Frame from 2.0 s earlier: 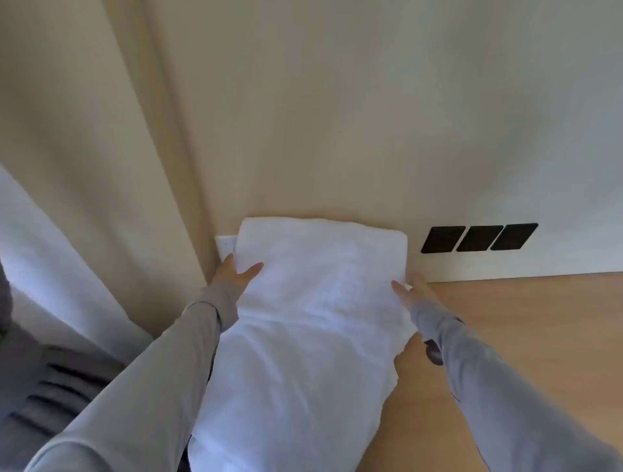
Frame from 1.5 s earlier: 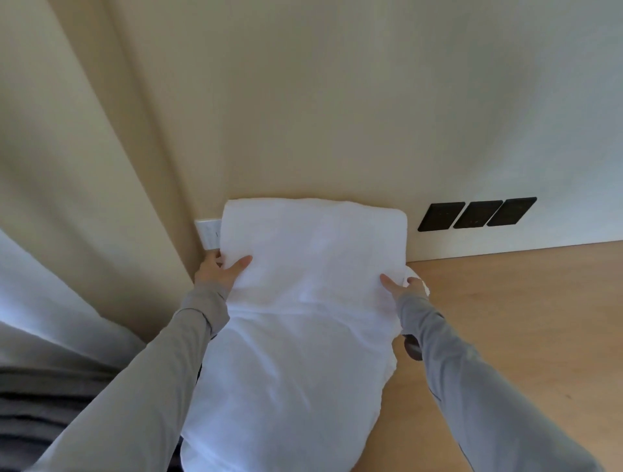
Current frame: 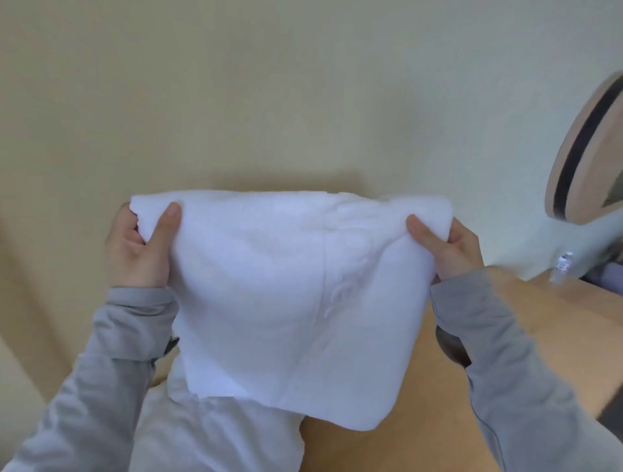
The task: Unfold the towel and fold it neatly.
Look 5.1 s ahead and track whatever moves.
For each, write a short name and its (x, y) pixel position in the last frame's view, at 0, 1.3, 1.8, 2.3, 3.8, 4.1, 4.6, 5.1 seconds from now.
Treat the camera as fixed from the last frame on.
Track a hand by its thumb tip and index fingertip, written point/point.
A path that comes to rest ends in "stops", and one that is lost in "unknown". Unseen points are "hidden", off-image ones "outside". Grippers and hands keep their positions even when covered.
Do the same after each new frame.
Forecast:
white hotel towel with embossed logo: (297, 297) (453, 373) (451, 386) (454, 376) (468, 370) (461, 368) (445, 365) (442, 357)
left hand: (172, 202)/(165, 210) (420, 290)/(391, 287) (400, 407)/(375, 425) (408, 374)/(398, 390) (407, 422)/(380, 442) (378, 400)/(352, 420) (349, 383)/(344, 382) (350, 370)/(348, 366)
right hand: (405, 220)/(409, 222) (517, 333)/(521, 345) unknown

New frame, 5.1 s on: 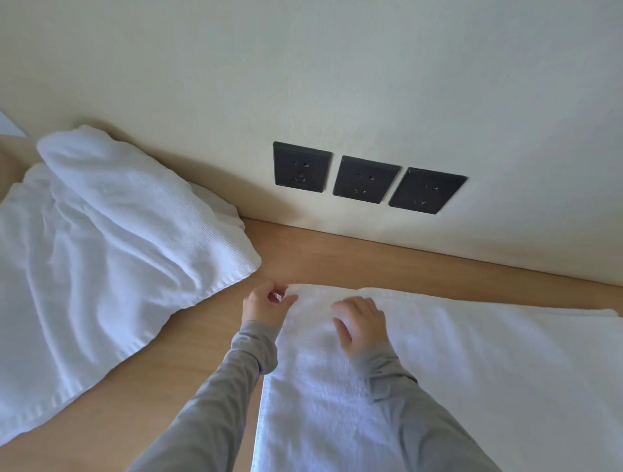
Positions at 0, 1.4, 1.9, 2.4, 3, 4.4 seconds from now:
white hotel towel with embossed logo: (443, 384) (437, 371) (445, 381) (429, 418) (435, 433) (414, 411)
left hand: (294, 297)/(289, 294) (288, 297)/(275, 290) (304, 299)/(304, 295) (317, 330)/(324, 318) (297, 416)/(294, 384) (249, 465)/outside
right hand: (339, 326)/(334, 315) (309, 294)/(306, 284) (316, 286)/(308, 279) (341, 300)/(338, 291) (353, 307)/(349, 297) (367, 256)/(367, 252)

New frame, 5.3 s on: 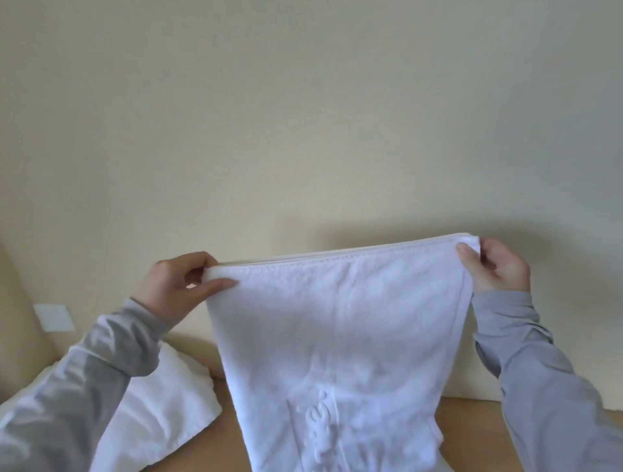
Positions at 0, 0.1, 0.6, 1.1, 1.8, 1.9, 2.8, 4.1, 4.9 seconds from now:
white hotel towel with embossed logo: (341, 375) (354, 347) (408, 231) (426, 216) (439, 262) (450, 237) (517, 276) outside outside
left hand: (230, 283)/(214, 287) (249, 246)/(228, 248) (308, 14)/(273, 38) outside outside outside outside outside outside
right hand: (459, 245)/(467, 247) (497, 219)/(505, 217) outside outside outside outside outside (313, 346)/(314, 347) (223, 421)/(231, 422)

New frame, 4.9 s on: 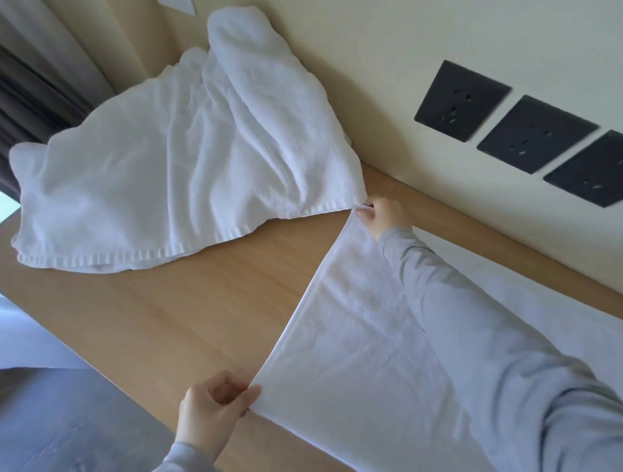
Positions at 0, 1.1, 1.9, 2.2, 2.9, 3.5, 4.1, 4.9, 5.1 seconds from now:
white hotel towel with embossed logo: (428, 360) (433, 347) (433, 349) (480, 391) stops
left hand: (257, 397)/(251, 401) (304, 312)/(285, 305) (327, 354)/(298, 319) (296, 356)/(271, 330) (325, 365)/(300, 327) (372, 376)/(351, 337) (381, 378)/(354, 335) (463, 425)/(439, 375) (470, 426)/(442, 374)
right hand: (360, 208)/(367, 213) (371, 224)/(379, 212) (352, 245)/(352, 214) (329, 387)/(313, 347) (417, 298)/(424, 260) (455, 362)/(452, 320) (501, 356)/(511, 317) (556, 424)/(552, 379) outside

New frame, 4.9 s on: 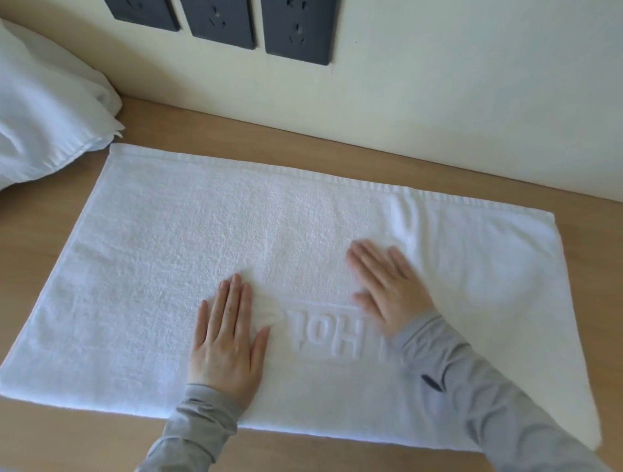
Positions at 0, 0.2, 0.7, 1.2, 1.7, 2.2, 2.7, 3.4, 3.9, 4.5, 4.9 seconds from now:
white hotel towel with embossed logo: (311, 297) (311, 297) (311, 297) (311, 297) (311, 297) (311, 297) (326, 295) (317, 297) (317, 294) (317, 297) (313, 299)
left hand: (261, 323)/(241, 286) (263, 320)/(242, 285) (264, 323)/(243, 284) (264, 326)/(243, 286) (270, 326)/(245, 283) (425, 354)/(397, 310) (423, 353)/(396, 310) (419, 355)/(398, 313) stops
right hand: (353, 290)/(350, 252) (413, 251)/(412, 220) (365, 280)/(377, 243) (366, 357)/(370, 317) (521, 374)/(530, 333) (581, 419)/(585, 403) (607, 432)/(613, 438) (575, 413)/(582, 407) (563, 277)/(566, 283) (551, 226)/(549, 232) (562, 226)/(575, 226)

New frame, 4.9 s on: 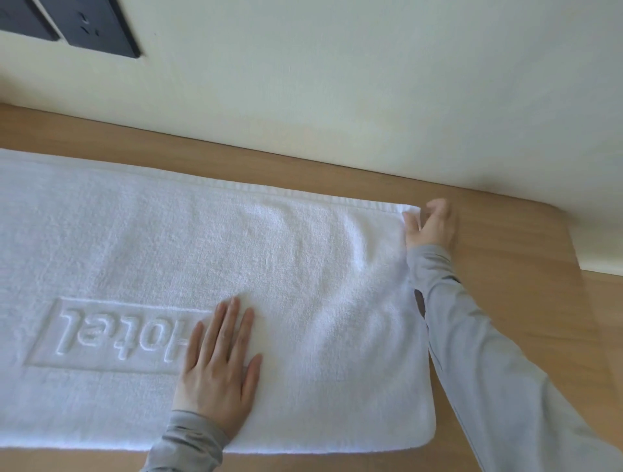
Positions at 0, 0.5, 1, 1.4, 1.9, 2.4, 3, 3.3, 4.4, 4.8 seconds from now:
white hotel towel with embossed logo: (170, 302) (175, 298) (175, 298) (175, 298) (175, 298) (175, 298) (175, 298) (175, 298) (204, 294) (199, 309)
left hand: (254, 350)/(246, 310) (256, 347)/(244, 309) (255, 351)/(246, 307) (254, 351)/(244, 309) (256, 351)/(246, 308) (255, 352)/(245, 308) (254, 351)/(244, 310) (263, 348)/(244, 315) (414, 417)/(392, 440) (401, 469)/(378, 450)
right hand: (409, 214)/(423, 214) (263, 288)/(260, 258) (380, 228)/(392, 202) (276, 333)/(288, 296) (401, 334)/(429, 307) (363, 404)/(374, 358) (391, 405)/(400, 364) (406, 325)/(407, 290) (389, 216)/(391, 195) (391, 162)/(385, 163)

